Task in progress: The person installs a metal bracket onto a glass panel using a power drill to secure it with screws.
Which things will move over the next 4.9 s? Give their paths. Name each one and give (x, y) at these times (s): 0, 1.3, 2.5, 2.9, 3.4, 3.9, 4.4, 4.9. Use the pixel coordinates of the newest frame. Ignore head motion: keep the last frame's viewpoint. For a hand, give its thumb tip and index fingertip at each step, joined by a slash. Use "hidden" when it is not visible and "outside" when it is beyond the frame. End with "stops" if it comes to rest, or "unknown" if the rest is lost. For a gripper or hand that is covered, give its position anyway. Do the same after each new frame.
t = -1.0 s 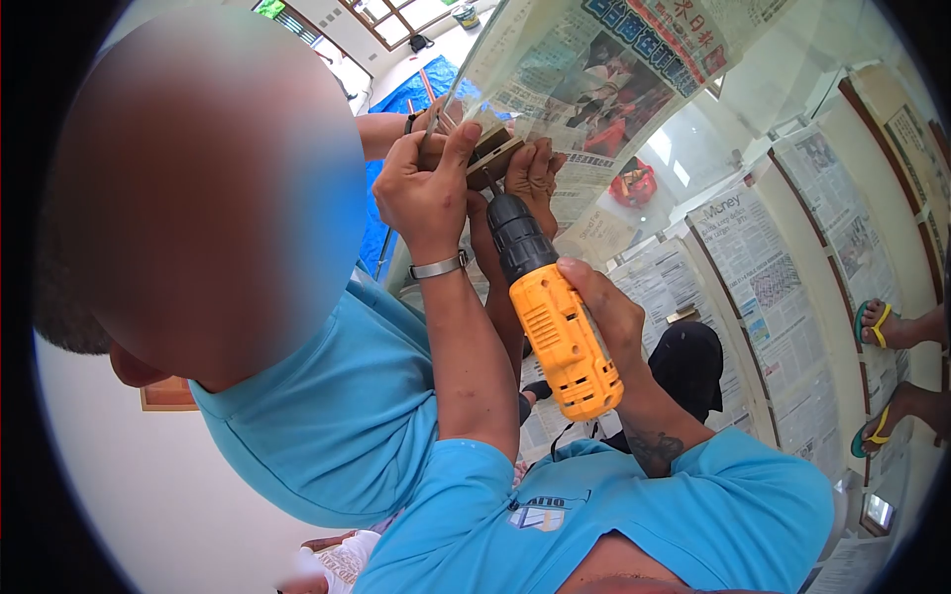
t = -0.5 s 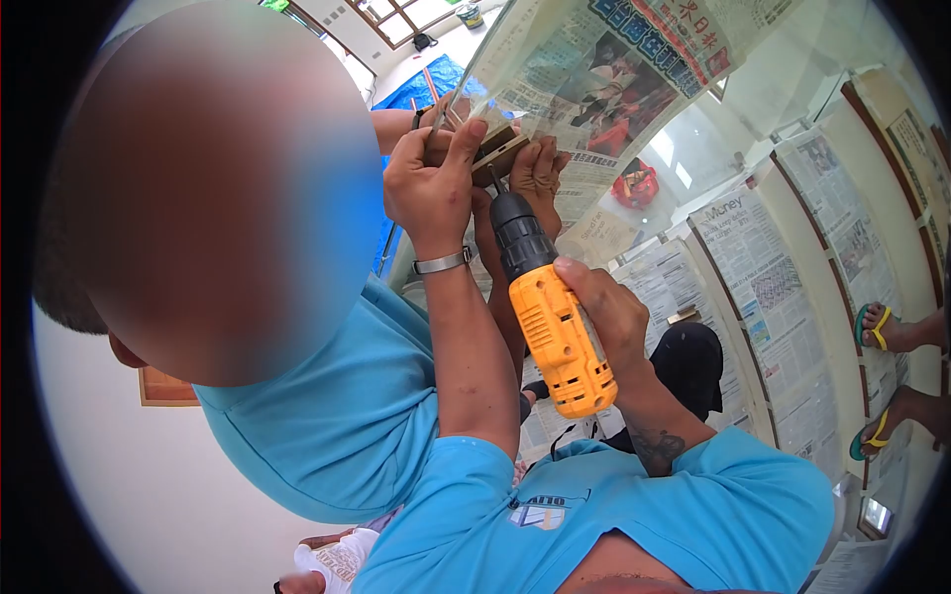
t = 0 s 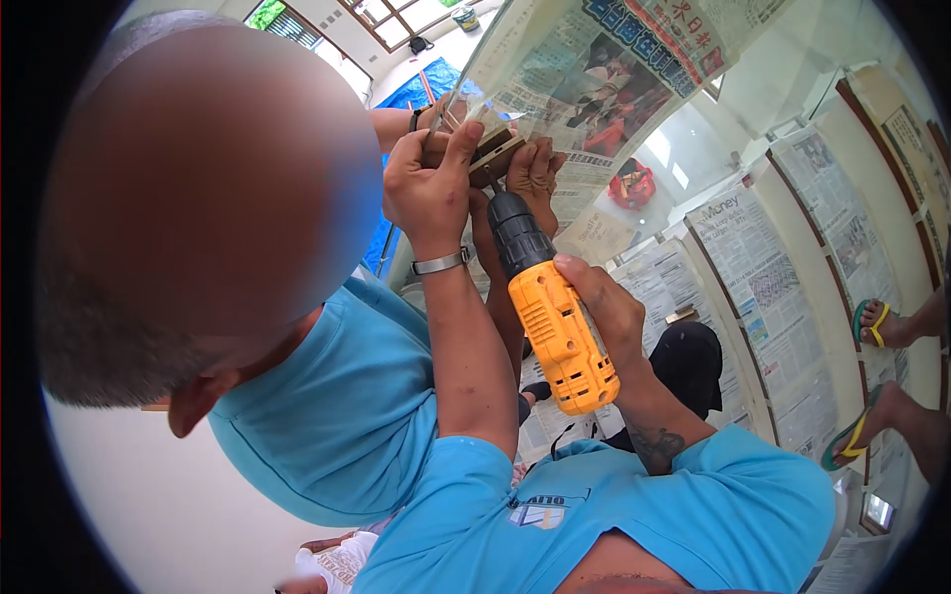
yellow and black cordless drill: (551, 312) (553, 311) (704, 312) (791, 341) (803, 345) (777, 390) (799, 472) (752, 550)
black drill battery pack: hidden hidden (617, 374) (658, 385) (636, 401) (623, 441) (659, 488) (624, 560)
right hand: (545, 310)/(557, 257) (546, 307)/(561, 254) (652, 338)/(667, 292) (760, 349)/(773, 289) (768, 377)/(784, 281) (738, 420)/(752, 335) (759, 489)/(794, 420) (713, 565)/(740, 520)

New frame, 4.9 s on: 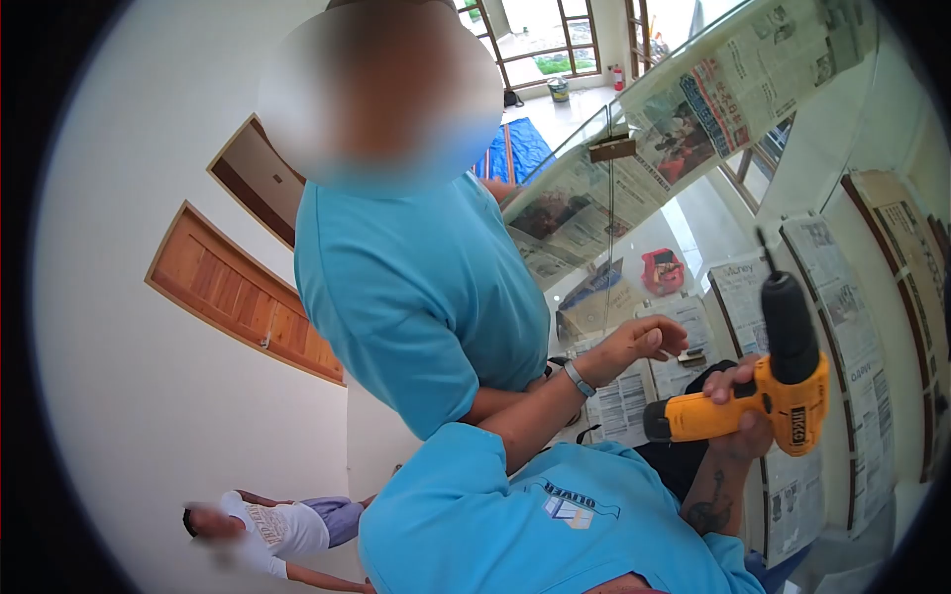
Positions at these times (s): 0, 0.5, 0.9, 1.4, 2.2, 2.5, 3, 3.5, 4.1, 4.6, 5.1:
yellow and black cordless drill: (783, 389) (799, 461) (748, 402) (689, 357) (641, 454) (425, 532) (351, 519) (423, 440) (418, 445) (373, 467) (346, 427)
black drill battery pack: (657, 422) (669, 473) (644, 453) (684, 437) (589, 503) (446, 588) (450, 579) (369, 516) (391, 516) (384, 529) (370, 505)
left hand: (655, 332)/(682, 337) (652, 422)/(670, 422) (647, 392)/(707, 330) (669, 384)/(668, 322) (617, 505)/(601, 469) (483, 587)/(470, 555) (448, 579)/(453, 580) (365, 517)/(371, 519) (389, 513)/(394, 520) (382, 526)/(385, 531) (366, 501)/(371, 506)
right hand: (749, 413)/(762, 358) (770, 496)/(780, 435) (716, 444)/(714, 391) (714, 365)/(675, 359) (628, 483)/(599, 448) (411, 578)/(402, 548) (373, 538)/(348, 513) (428, 463)/(419, 446) (421, 459)/(413, 443) (378, 473)/(366, 458) (349, 434)/(340, 421)

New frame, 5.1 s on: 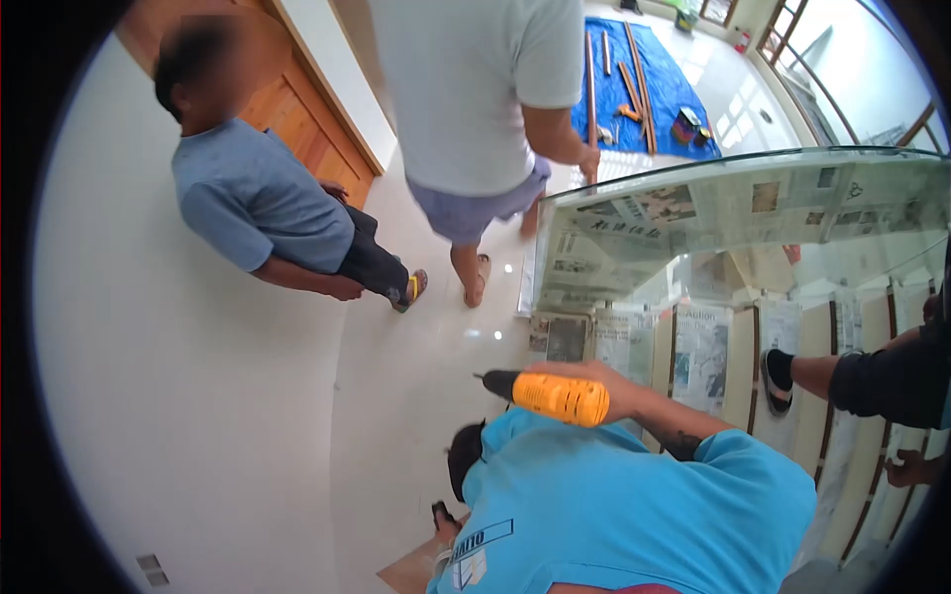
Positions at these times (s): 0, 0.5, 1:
yellow and black cordless drill: (553, 395) (430, 303) (427, 198)
black drill battery pack: (441, 514) (372, 325) (366, 242)
left hand: (435, 508)/(441, 513) (375, 320)/(371, 320) (370, 237)/(365, 243)
right hand: (559, 421)/(530, 372) (426, 323)/(426, 287) (422, 209)/(432, 187)

